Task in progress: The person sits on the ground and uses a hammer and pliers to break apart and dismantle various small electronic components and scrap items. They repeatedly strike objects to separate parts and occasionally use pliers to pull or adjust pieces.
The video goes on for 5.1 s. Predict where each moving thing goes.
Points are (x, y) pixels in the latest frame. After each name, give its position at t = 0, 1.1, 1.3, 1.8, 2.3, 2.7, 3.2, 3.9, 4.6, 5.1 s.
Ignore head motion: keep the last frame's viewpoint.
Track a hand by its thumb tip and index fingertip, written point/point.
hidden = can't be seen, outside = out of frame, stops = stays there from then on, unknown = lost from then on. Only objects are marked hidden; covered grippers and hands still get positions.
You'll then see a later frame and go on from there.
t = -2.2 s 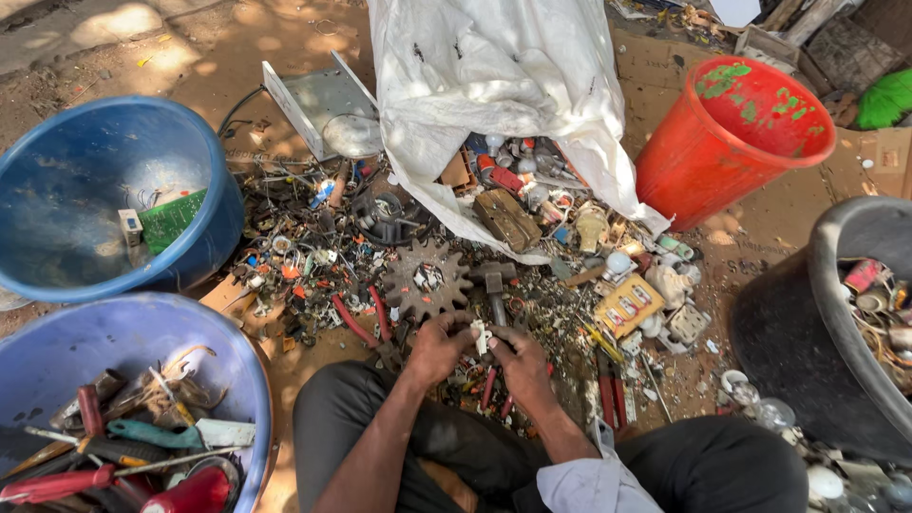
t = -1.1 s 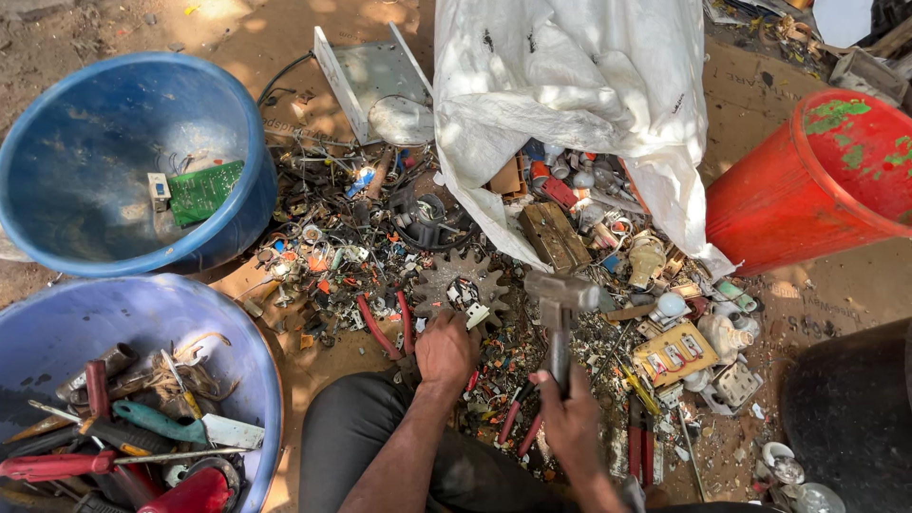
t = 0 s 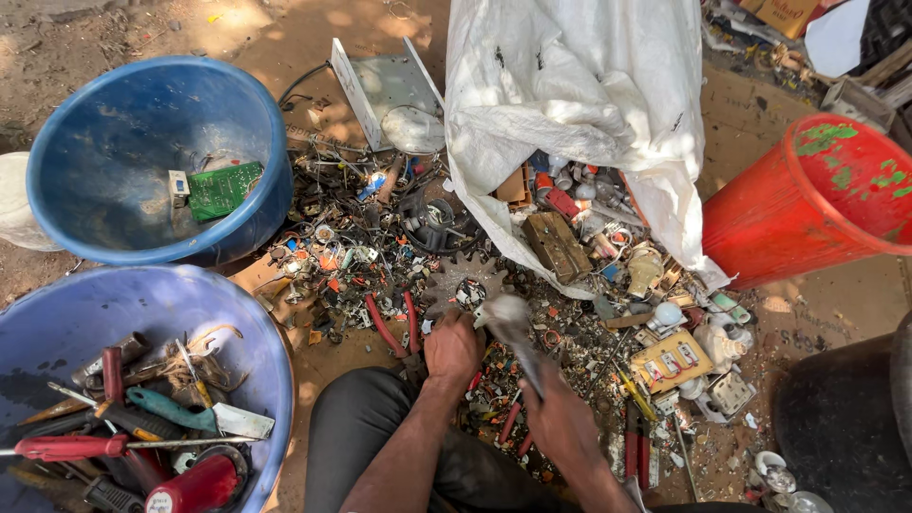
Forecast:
metal hammer: (522, 345) (559, 379) (577, 381) stops
small white electrical switch piece: (480, 319) (506, 332) (522, 359) (510, 369) (503, 365) (500, 360) (513, 372) (504, 383) stops
left hand: (475, 333)/(468, 326) (495, 343)/(488, 325) (511, 366)/(511, 352) (508, 345)/(521, 357) (499, 343)/(512, 350) (497, 341)/(509, 344) (507, 355)/(523, 351) (502, 356)/(505, 362) stops
right hand: (525, 381)/(541, 359) (542, 377)/(551, 369) (539, 360)/(533, 347) (544, 374)/(537, 366) (558, 376)/(546, 361) (585, 393)/(599, 364) (705, 495)/(728, 482) (509, 391)/(517, 373) (521, 382)/(523, 369) (525, 381)/(529, 373)

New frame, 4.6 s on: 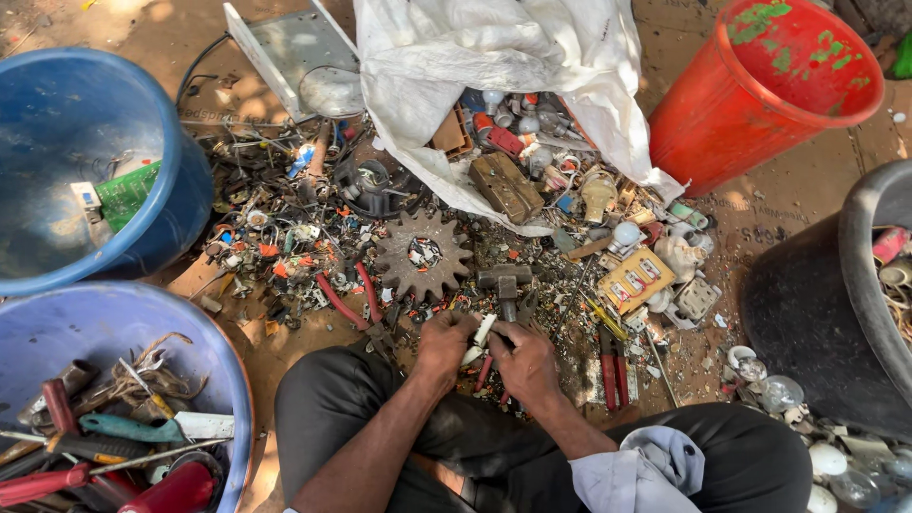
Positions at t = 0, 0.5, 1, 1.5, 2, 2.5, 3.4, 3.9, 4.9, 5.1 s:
metal hammer: (507, 308) (507, 308) (507, 308) (507, 308) (507, 308) (507, 308) (514, 324) (504, 274) (498, 282) (491, 274)
small white electrical switch piece: (480, 338) (478, 337) (478, 338) (478, 328) (487, 325) (490, 313) (448, 284) stops
left hand: (475, 316)/(477, 324) (475, 313)/(480, 322) (478, 318)/(481, 325) (470, 310)/(479, 314) (479, 302)/(487, 315) (486, 320)/(487, 298) (442, 298)/(435, 275) stops
right hand: (491, 337)/(491, 324) (495, 335)/(498, 327) (490, 333)/(495, 325) (511, 327)/(505, 320) (505, 328)/(501, 314) (508, 332)/(510, 328) (508, 337)/(509, 320) (507, 321)/(519, 294) (510, 318)/(521, 300) (506, 315)/(521, 285)

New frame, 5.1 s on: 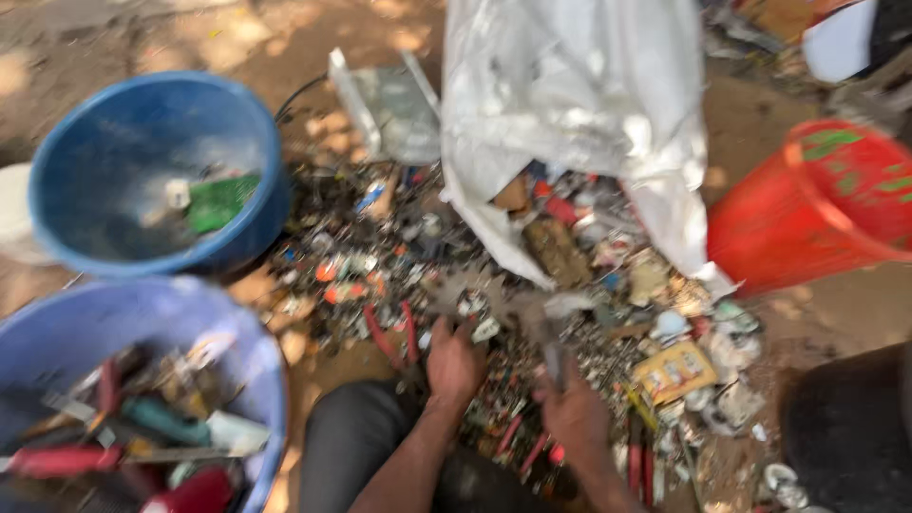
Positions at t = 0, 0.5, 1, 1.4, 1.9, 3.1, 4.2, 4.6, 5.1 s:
metal hammer: (549, 335) (567, 333) (555, 337) (605, 378) (563, 389) (564, 379) (518, 350) (531, 346) (524, 353)
left hand: (477, 344)/(474, 319) (482, 345)/(472, 323) (488, 350)/(469, 317) (369, 439)/(393, 360) (470, 374)/(461, 348) (475, 334)/(469, 300) (468, 327)/(447, 288) stops
right hand: (543, 371)/(561, 342) (558, 367)/(574, 337) (545, 367)/(566, 340) (592, 392)/(588, 387) (553, 383)/(546, 380) (547, 380)/(549, 371) (515, 382)/(525, 360) (523, 383)/(536, 355) (521, 384)/(534, 362)

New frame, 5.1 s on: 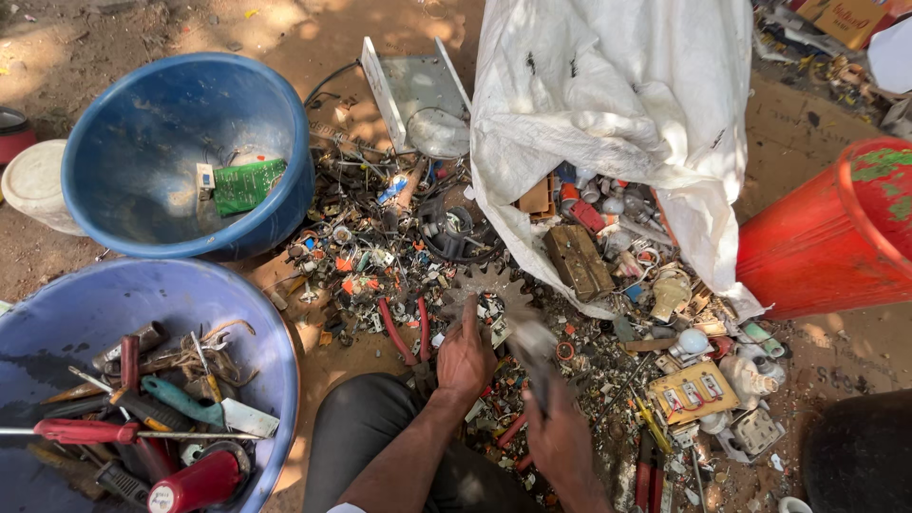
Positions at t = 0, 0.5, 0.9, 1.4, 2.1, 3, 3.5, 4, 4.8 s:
metal hammer: (536, 362) (524, 359) (605, 366) (619, 379) (657, 405) (533, 367) (719, 416) (571, 348) (556, 453)
small white electrical switch piece: (500, 332) (502, 330) (503, 328) (503, 328) (503, 328) (503, 328) (503, 328) (503, 328) (561, 386)
left hand: (485, 333)/(465, 292) (485, 329)/(472, 290) (476, 324)/(459, 287) (441, 304)/(430, 285) (430, 299)/(426, 290) (436, 300)/(437, 292) (438, 293)/(437, 291) (487, 315)/(483, 304) (535, 400)/(545, 386)
right hand: (529, 394)/(545, 372) (530, 399)/(540, 378) (571, 397)/(582, 373) (585, 420)/(607, 380) (592, 416)/(598, 383) (533, 393)/(542, 382) (621, 421)/(616, 402) (566, 390)/(576, 371) (554, 394)/(573, 366)

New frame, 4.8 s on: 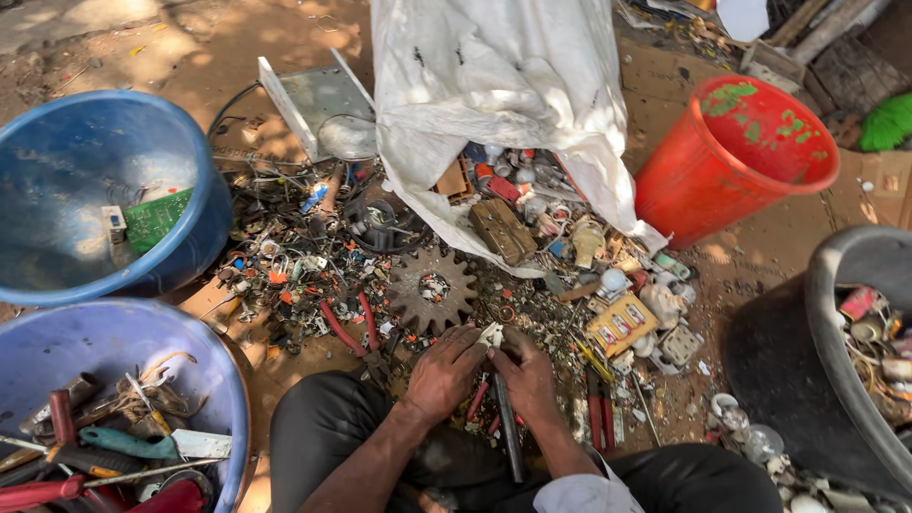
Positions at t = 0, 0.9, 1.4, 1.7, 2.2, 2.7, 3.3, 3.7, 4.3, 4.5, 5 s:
metal hammer: (506, 402) (511, 400) (506, 395) (506, 391) (503, 401) (501, 391) (474, 325) (483, 310) (487, 316) (511, 301) (513, 378)
small white electrical switch piece: (492, 336) (493, 346) (489, 351) (482, 354) (475, 352) (435, 310) (437, 308) (436, 306) (432, 306) (436, 309) (424, 291)
left hand: (475, 357)/(481, 342) (480, 362)/(477, 354) (484, 350)/(491, 339) (477, 346)/(477, 344) (469, 348)/(474, 348) (432, 315)/(424, 310) (426, 314)/(423, 315) (428, 320)/(425, 321) (429, 321)/(423, 322) (430, 321)/(425, 321) (425, 301)/(423, 303)
right hand: (494, 351)/(506, 323) (508, 364)/(509, 344) (488, 367)/(492, 350) (479, 367)/(488, 355) (479, 363)/(478, 349) (488, 384)/(495, 382) (472, 339)/(484, 320) (473, 330)/(483, 311) (487, 333)/(494, 318) (493, 327)/(498, 308) (496, 366)/(500, 371)

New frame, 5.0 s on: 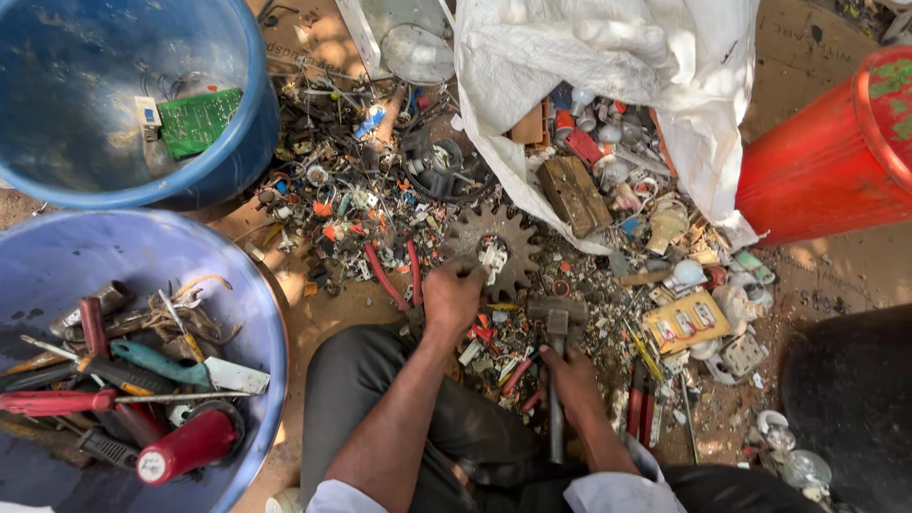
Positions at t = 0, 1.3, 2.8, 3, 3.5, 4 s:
small white electrical switch piece: (490, 262) (502, 279) (431, 241) (429, 238) (465, 262) (484, 280)
left hand: (484, 269)/(480, 270) (497, 279)/(495, 280) (422, 244)/(421, 242) (419, 241)/(418, 240) (451, 266)/(453, 256) (470, 285)/(472, 278)
right hand: (544, 349)/(545, 354) (568, 370)/(559, 360) (468, 182)/(470, 173) (460, 184)/(463, 175) (682, 415)/(692, 403) (707, 491)/(714, 466)

